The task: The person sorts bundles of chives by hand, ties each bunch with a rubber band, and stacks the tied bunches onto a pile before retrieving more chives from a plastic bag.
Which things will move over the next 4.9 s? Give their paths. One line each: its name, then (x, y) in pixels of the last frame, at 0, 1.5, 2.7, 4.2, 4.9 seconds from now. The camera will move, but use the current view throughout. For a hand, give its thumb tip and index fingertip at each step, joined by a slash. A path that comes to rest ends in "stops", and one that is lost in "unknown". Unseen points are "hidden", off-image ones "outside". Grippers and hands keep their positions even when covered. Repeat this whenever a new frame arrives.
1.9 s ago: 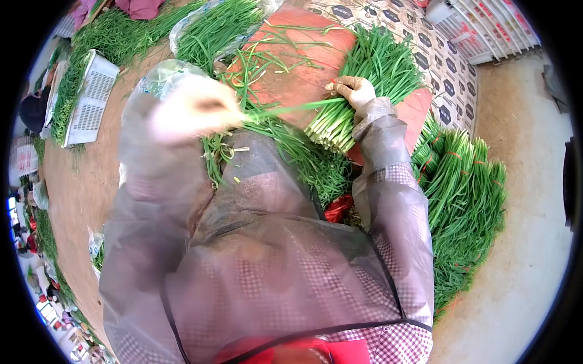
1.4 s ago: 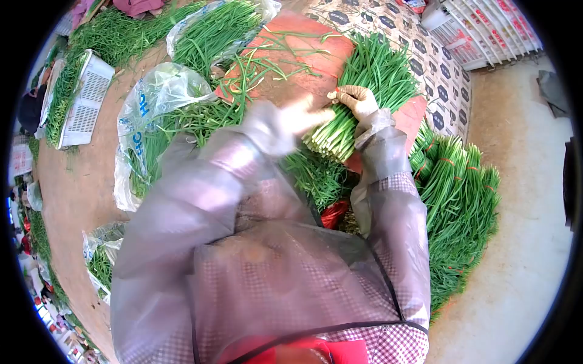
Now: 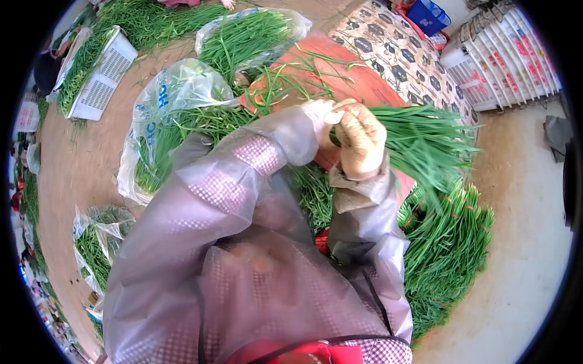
bunch of green chives: (387, 138) (343, 149) (354, 150) (349, 147) (341, 144)
red tie band: hidden (304, 159) (320, 154) (320, 152) (322, 149)
left hand: (334, 147)/(348, 113) (302, 151)/(318, 120) (315, 142)/(335, 119) (316, 141)/(334, 116) unknown
right hand: (347, 115)/(336, 115) (278, 190)/(275, 193) (294, 174)/(287, 175) (421, 153)/(422, 153) (399, 150)/(401, 147)

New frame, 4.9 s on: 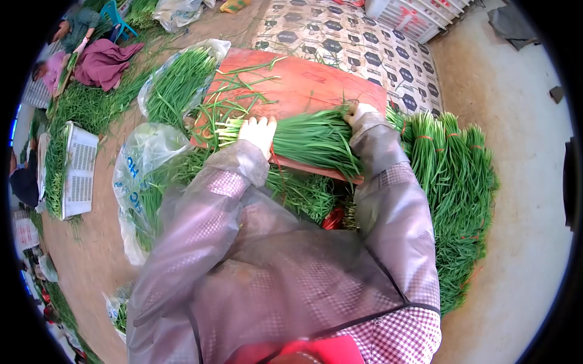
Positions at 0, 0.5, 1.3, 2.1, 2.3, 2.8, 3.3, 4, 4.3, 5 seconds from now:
bunch of green chives: (293, 136) (296, 135) (285, 131) (86, 241) (62, 274) (170, 279) (172, 268) (176, 261) (169, 261) (166, 256)
red tie band: (273, 151) (273, 148) (271, 134) (94, 246) (81, 292) (178, 295) (175, 281) (175, 273) (167, 273) (176, 264)
single chive stalk: hidden hidden hidden hidden hidden hidden hidden (196, 222) (276, 59) hidden
right hand: (349, 116)/(350, 112) (295, 162)/(284, 112) (293, 158)/(296, 115) (130, 265)/(82, 194) (119, 275)/(86, 245) (215, 238)/(210, 229) (238, 190)/(231, 169) (199, 173)/(198, 179) (383, 41)/(367, 40) (140, 267)/(103, 253)

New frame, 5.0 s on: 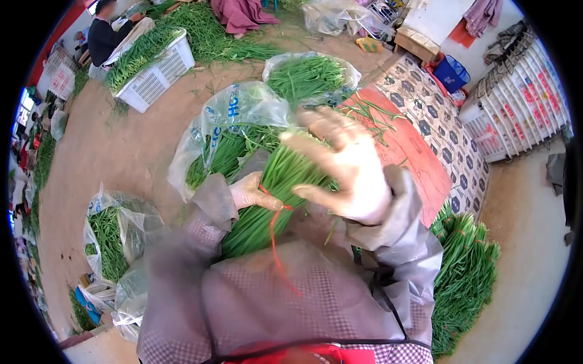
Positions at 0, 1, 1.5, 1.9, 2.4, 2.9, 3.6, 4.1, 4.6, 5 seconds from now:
bunch of green chives: (273, 193) (287, 198) (285, 201) (281, 201) (263, 180) (290, 180) (292, 185) (288, 178) (282, 176) (273, 173)
red tie band: (278, 205) (288, 215) (289, 217) (287, 218) (267, 196) (296, 196) (295, 195) (291, 190) (287, 188) (280, 181)
left hand: (281, 209)/(292, 182) (290, 218)/(302, 192) (291, 219)/(303, 195) (289, 221)/(298, 193) (271, 198)/(274, 160) (272, 206)/(273, 149) (291, 214)/(295, 177) (282, 207)/(289, 170) (279, 204)/(283, 169) (275, 199)/(276, 166)
right hand: (312, 176)/(301, 137) (372, 130)/(373, 125) (311, 190)/(309, 166) (303, 186)/(302, 179) (444, 154)/(446, 142) (315, 189)/(309, 151) (311, 139)/(310, 111) (358, 140)/(355, 132) (345, 105)/(345, 110) (287, 172)/(309, 177)

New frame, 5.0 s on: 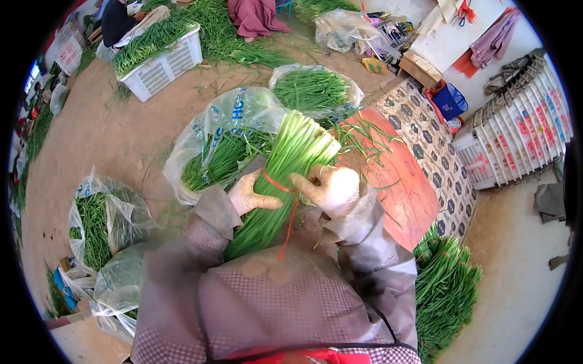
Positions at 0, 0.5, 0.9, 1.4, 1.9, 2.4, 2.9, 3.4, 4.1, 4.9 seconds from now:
bunch of green chives: (281, 180) (282, 183) (282, 185) (283, 188) (280, 188) (281, 187) (278, 187) (287, 194) (294, 190) (300, 194)
red tie band: (286, 189) (287, 193) (289, 192) (289, 195) (288, 195) (287, 194) (284, 194) (281, 211) (282, 212) (290, 210)
left hand: (280, 205)/(282, 174) (277, 207)/(283, 178) (277, 208)/(286, 181) (274, 209)/(285, 187) (274, 209)/(288, 186) (272, 207)/(284, 186) (274, 212)/(280, 176) (263, 229)/(280, 177) (277, 230)/(295, 194) (286, 230)/(299, 194)
right hand: (297, 181)/(316, 189) (374, 155)/(378, 159) (334, 164)/(333, 152) (324, 162)/(322, 158) (326, 159)/(321, 153) (389, 119)/(390, 116) (327, 209)/(330, 181) (318, 192)/(307, 158) (389, 140)/(382, 134) (348, 171)/(345, 162)

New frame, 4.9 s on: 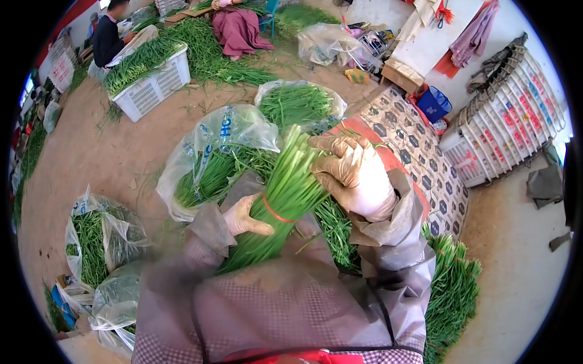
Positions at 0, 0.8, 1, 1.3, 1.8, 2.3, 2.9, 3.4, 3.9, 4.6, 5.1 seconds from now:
bunch of green chives: (284, 200) (286, 204) (288, 207) (286, 206) (285, 204) (289, 201) (278, 189) (276, 167) (297, 161) (260, 173) (269, 181)
red tie band: (276, 216) (279, 218) (280, 220) (278, 219) (278, 217) (282, 214) (268, 205) (280, 162) (299, 187) (247, 219) (251, 227)
left hand: (273, 233)/(284, 201) (275, 235)/(284, 200) (277, 237)/(288, 202) (275, 238)/(286, 202) (275, 236)/(287, 201) (278, 233)/(290, 199) (268, 225)/(271, 180) (260, 170)/(285, 135) (255, 191)/(265, 160) (245, 179)/(264, 179) (250, 183)/(268, 186)
right hand: (324, 173)/(320, 164) (374, 181)/(372, 148) (323, 182)/(324, 157) (313, 172)/(315, 160) (311, 164)/(313, 164) (327, 145)/(329, 147) (438, 164)/(431, 156) (333, 186)/(311, 179) (313, 198)/(292, 168) (304, 221)/(297, 207) (324, 119)/(323, 113)

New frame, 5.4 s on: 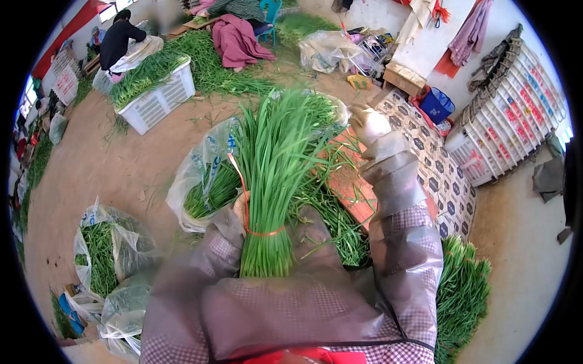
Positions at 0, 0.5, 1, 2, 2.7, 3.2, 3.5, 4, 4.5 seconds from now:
bunch of green chives: (273, 187) (270, 185) (276, 185) (270, 188) (275, 178) (272, 183) (271, 184) (275, 186) (281, 177)
red tie band: (257, 234) (255, 234) (260, 235) (256, 235) (272, 220) (269, 225) (270, 226) (272, 228) (285, 223)
left hand: (250, 192)/(271, 188) (247, 191)/(272, 189) (254, 191)/(277, 190) (250, 192)/(273, 191) (269, 182)/(276, 173) (266, 189)/(275, 178) (266, 188)/(275, 179) (273, 192)/(280, 181) (292, 192)/(281, 164)
right hand: (352, 119)/(350, 107) (319, 143)/(311, 133) (318, 155)/(319, 139) (330, 104)/(330, 100) (278, 184)/(291, 147) (285, 179)/(307, 143) (292, 173)/(288, 155) (302, 146)/(303, 144) (286, 169)/(300, 146)

